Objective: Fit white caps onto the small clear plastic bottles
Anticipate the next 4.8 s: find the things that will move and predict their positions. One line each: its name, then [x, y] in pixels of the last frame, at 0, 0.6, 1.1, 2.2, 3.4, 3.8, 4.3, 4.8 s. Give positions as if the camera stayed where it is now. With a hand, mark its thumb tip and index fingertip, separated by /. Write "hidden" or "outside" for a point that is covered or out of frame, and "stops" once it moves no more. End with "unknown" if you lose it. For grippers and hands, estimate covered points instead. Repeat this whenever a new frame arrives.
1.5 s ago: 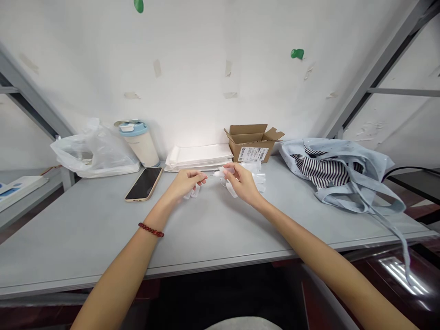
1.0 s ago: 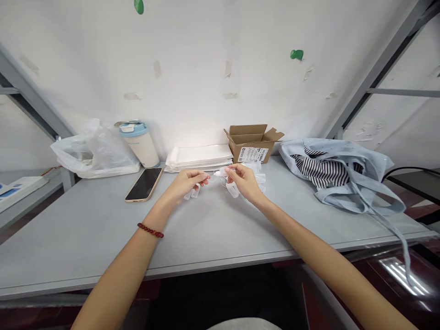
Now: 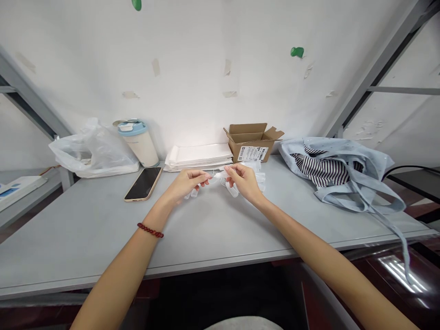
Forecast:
left hand: [211, 175]/[211, 181] [211, 175]/[211, 181] [212, 176]/[212, 182] [213, 182]/[209, 191] [212, 181]/[210, 187] [212, 184]/[211, 190] [209, 172]/[212, 183] [213, 180]/[212, 187]
right hand: [226, 166]/[226, 173] [228, 164]/[228, 173] [229, 164]/[230, 173] [223, 171]/[225, 181] [223, 171]/[225, 182] [222, 174]/[224, 184] [224, 170]/[225, 181] [222, 173]/[225, 185]

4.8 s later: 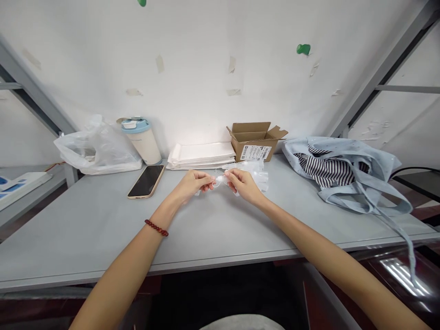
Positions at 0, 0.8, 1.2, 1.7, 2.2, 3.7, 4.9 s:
left hand: [217, 178]/[215, 186] [216, 178]/[213, 188] [215, 180]/[211, 188] [195, 175]/[190, 182] [191, 182]/[188, 189] [212, 179]/[213, 185] [211, 174]/[209, 180]
right hand: [226, 171]/[228, 183] [224, 171]/[227, 182] [223, 172]/[225, 182] [228, 173]/[230, 179] [227, 187]/[231, 184] [221, 184]/[219, 186] [222, 182]/[221, 185]

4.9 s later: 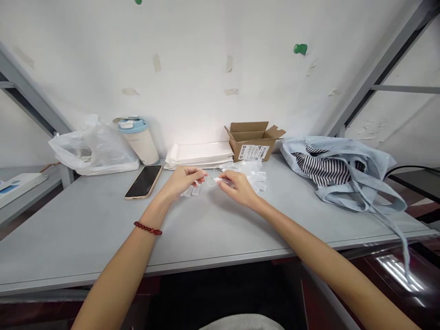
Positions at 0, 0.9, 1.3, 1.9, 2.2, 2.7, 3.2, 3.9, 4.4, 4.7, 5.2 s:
bunch of small translucent plastic pieces: [192, 190] [196, 191] [196, 190] [197, 191] [197, 190] [206, 189] [196, 192] [201, 185] [200, 184] [204, 185] [203, 187]
left hand: [209, 174]/[207, 180] [214, 177]/[211, 184] [213, 175]/[209, 182] [213, 175]/[210, 182] [214, 175]/[210, 183] [217, 180]/[212, 189] [213, 172]/[210, 184] [207, 174]/[205, 183] [202, 177]/[200, 182] [206, 187]/[203, 190] [205, 178]/[203, 185]
right hand: [220, 182]/[219, 185] [218, 183]/[218, 184] [218, 181]/[217, 181] [218, 182]/[217, 182] [217, 183]/[217, 183] [217, 186]/[216, 186] [215, 184]/[215, 184] [217, 183]/[217, 177] [231, 177]/[230, 173] [224, 179]/[225, 171] [225, 175]/[226, 174]

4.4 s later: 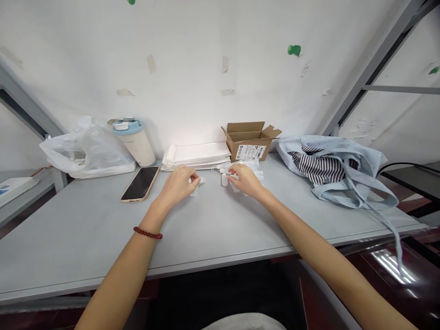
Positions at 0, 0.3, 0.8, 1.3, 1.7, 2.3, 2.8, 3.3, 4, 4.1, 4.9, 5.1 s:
left hand: [199, 178]/[197, 182] [204, 188]/[201, 191] [202, 179]/[200, 186] [201, 179]/[200, 185] [202, 177]/[202, 168] [205, 175]/[206, 174] [204, 176]/[207, 179] [207, 178]/[209, 183] [207, 179]/[211, 185] [207, 180]/[211, 185] [206, 183]/[208, 189] [207, 184]/[209, 190]
right hand: [228, 177]/[227, 174] [221, 179]/[222, 172] [222, 175]/[223, 175] [230, 170]/[224, 169] [227, 168]/[223, 166] [227, 165]/[225, 165] [227, 165]/[225, 166] [225, 166]/[224, 167] [224, 169]/[223, 170] [223, 169]/[222, 171] [220, 174]/[219, 176] [220, 175]/[219, 177]

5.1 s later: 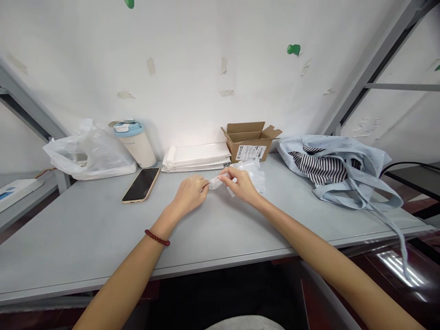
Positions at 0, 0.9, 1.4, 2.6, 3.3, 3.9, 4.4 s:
left hand: [207, 185]/[208, 191] [209, 178]/[210, 181] [209, 180]/[209, 186] [209, 174]/[209, 181] [202, 177]/[200, 184] [191, 181]/[186, 191] [199, 173]/[196, 183]
right hand: [219, 176]/[219, 178] [225, 166]/[224, 172] [222, 170]/[225, 181] [226, 165]/[226, 173] [218, 180]/[216, 168] [226, 187]/[213, 186] [223, 174]/[219, 166]

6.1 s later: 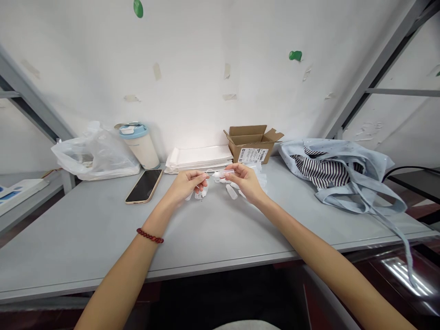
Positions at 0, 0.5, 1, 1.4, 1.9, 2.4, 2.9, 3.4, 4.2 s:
right hand: [225, 174]/[226, 170] [225, 174]/[226, 170] [224, 177]/[223, 173] [224, 178]/[222, 174] [221, 181]/[220, 177] [213, 186]/[210, 186] [213, 190]/[213, 187] [213, 189]/[213, 188] [215, 185]/[216, 183]

